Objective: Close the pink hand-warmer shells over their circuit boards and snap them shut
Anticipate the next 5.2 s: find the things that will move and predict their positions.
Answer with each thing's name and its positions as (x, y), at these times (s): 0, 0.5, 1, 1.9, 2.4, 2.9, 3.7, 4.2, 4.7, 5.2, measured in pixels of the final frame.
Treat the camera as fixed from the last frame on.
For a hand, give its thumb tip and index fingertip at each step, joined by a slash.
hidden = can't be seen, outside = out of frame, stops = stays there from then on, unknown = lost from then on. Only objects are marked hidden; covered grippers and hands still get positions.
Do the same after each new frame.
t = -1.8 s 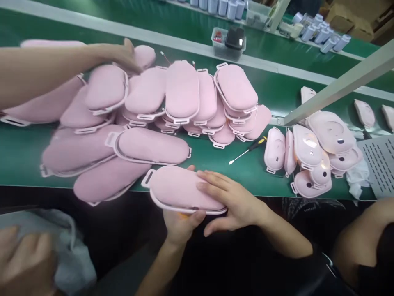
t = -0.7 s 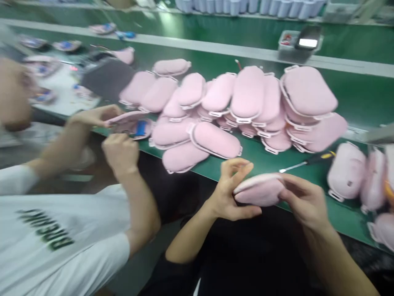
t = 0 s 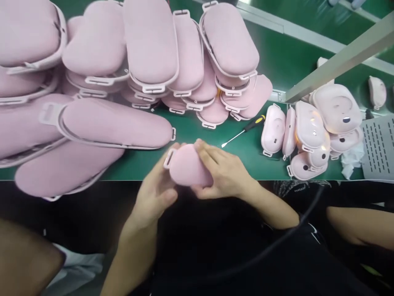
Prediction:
pink hand-warmer shell: (190, 165) (199, 173) (199, 175) (193, 176) (235, 163) (188, 173) (177, 181) (181, 184) (323, 122) (322, 117)
pink hand-warmer shell: (114, 124) (114, 124) (114, 124) (114, 124) (114, 124) (114, 124) (114, 124) (114, 124) (145, 155) (174, 183)
left hand: (180, 188)/(178, 149) (201, 201)/(175, 147) (204, 197)/(186, 148) (180, 187)/(162, 167) (213, 172)/(207, 154) unknown
right hand: (189, 189)/(186, 148) (205, 197)/(192, 149) (205, 203)/(187, 152) (219, 180)/(212, 162) (244, 181)/(238, 157) (193, 174)/(181, 161) (188, 182)/(178, 175) (186, 189)/(185, 176) (317, 134)/(318, 123) (206, 225)/(195, 169)

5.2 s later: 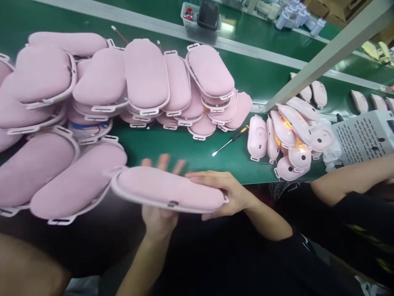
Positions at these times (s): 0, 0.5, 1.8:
right hand: (199, 225)/(186, 174) (186, 224)/(175, 173) (197, 216)/(186, 177)

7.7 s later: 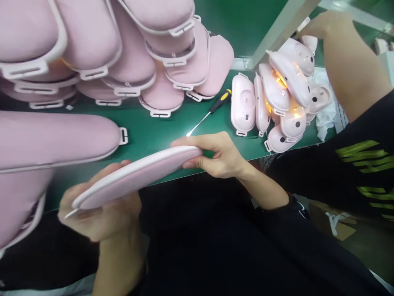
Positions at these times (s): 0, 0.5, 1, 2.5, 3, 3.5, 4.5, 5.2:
pink hand-warmer shell: (139, 177) (146, 198) (115, 185) (307, 88) (293, 78) stops
pink hand-warmer shell: (52, 141) (52, 141) (52, 141) (52, 141) (146, 154) (168, 182) (189, 178) (188, 178)
right hand: (182, 165)/(172, 148) (150, 193)/(130, 182) (133, 188)/(121, 181) (314, 113)/(317, 99) (272, 150)/(283, 100) (193, 212)/(174, 161) (202, 201)/(180, 171) (206, 200)/(186, 169)

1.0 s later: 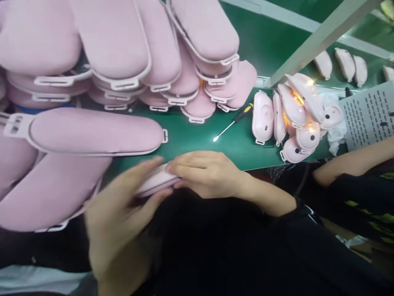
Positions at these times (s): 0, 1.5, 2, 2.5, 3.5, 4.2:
pink hand-warmer shell: (159, 179) (317, 112) (306, 104) stops
pink hand-warmer shell: (94, 132) (94, 132) (175, 157) (191, 184) (212, 181) (214, 180)
right hand: (177, 183)/(168, 176) (324, 133)/(327, 122) (295, 160)/(304, 123) (223, 209)/(212, 163) (232, 200)/(214, 172) (234, 200)/(221, 171)

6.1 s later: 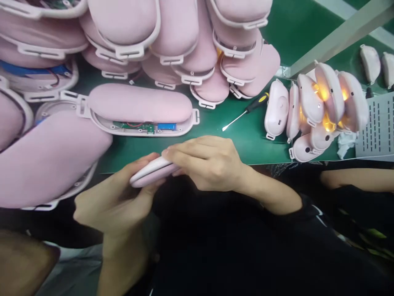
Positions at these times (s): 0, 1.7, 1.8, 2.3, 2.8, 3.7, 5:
pink hand-warmer shell: (157, 170) outside (353, 100) stops
pink hand-warmer shell: (139, 109) (161, 119) (183, 151) (203, 151) (195, 160) (201, 161) (204, 157)
left hand: (158, 174)/(144, 162) (150, 142)/(168, 131) (160, 160)/(186, 151) (202, 174)/(186, 137) (197, 183)/(190, 150) (201, 172)/(197, 142) (201, 179)/(179, 139)
right hand: (173, 167)/(157, 161) (376, 126)/(390, 102) (303, 185)/(340, 110) (212, 199)/(201, 141) (216, 181)/(200, 139) (216, 176)/(215, 146) (217, 165)/(200, 142)

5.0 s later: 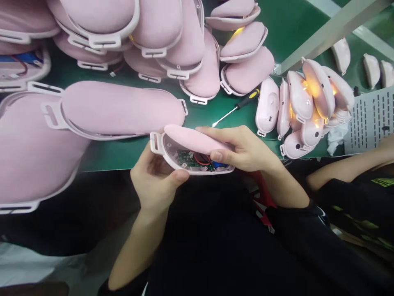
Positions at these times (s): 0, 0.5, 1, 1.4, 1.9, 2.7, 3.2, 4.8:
pink hand-warmer shell: (194, 150) (180, 156) (169, 154) (193, 162) (214, 163) (219, 161) (218, 158) (226, 136)
left hand: (187, 172)/(167, 132) (180, 156)/(164, 135) (178, 152)/(159, 132) (169, 173)/(126, 114) (198, 168)/(208, 159) (206, 167)/(219, 154) (203, 174)/(221, 164) (211, 147)/(217, 125)
right hand: (205, 159)/(189, 135) (192, 171)/(183, 146) (195, 142)/(182, 132) (225, 181)/(227, 155) (239, 178)/(231, 161) (216, 167)/(214, 156) (211, 178)/(204, 165) (252, 141)/(258, 125)

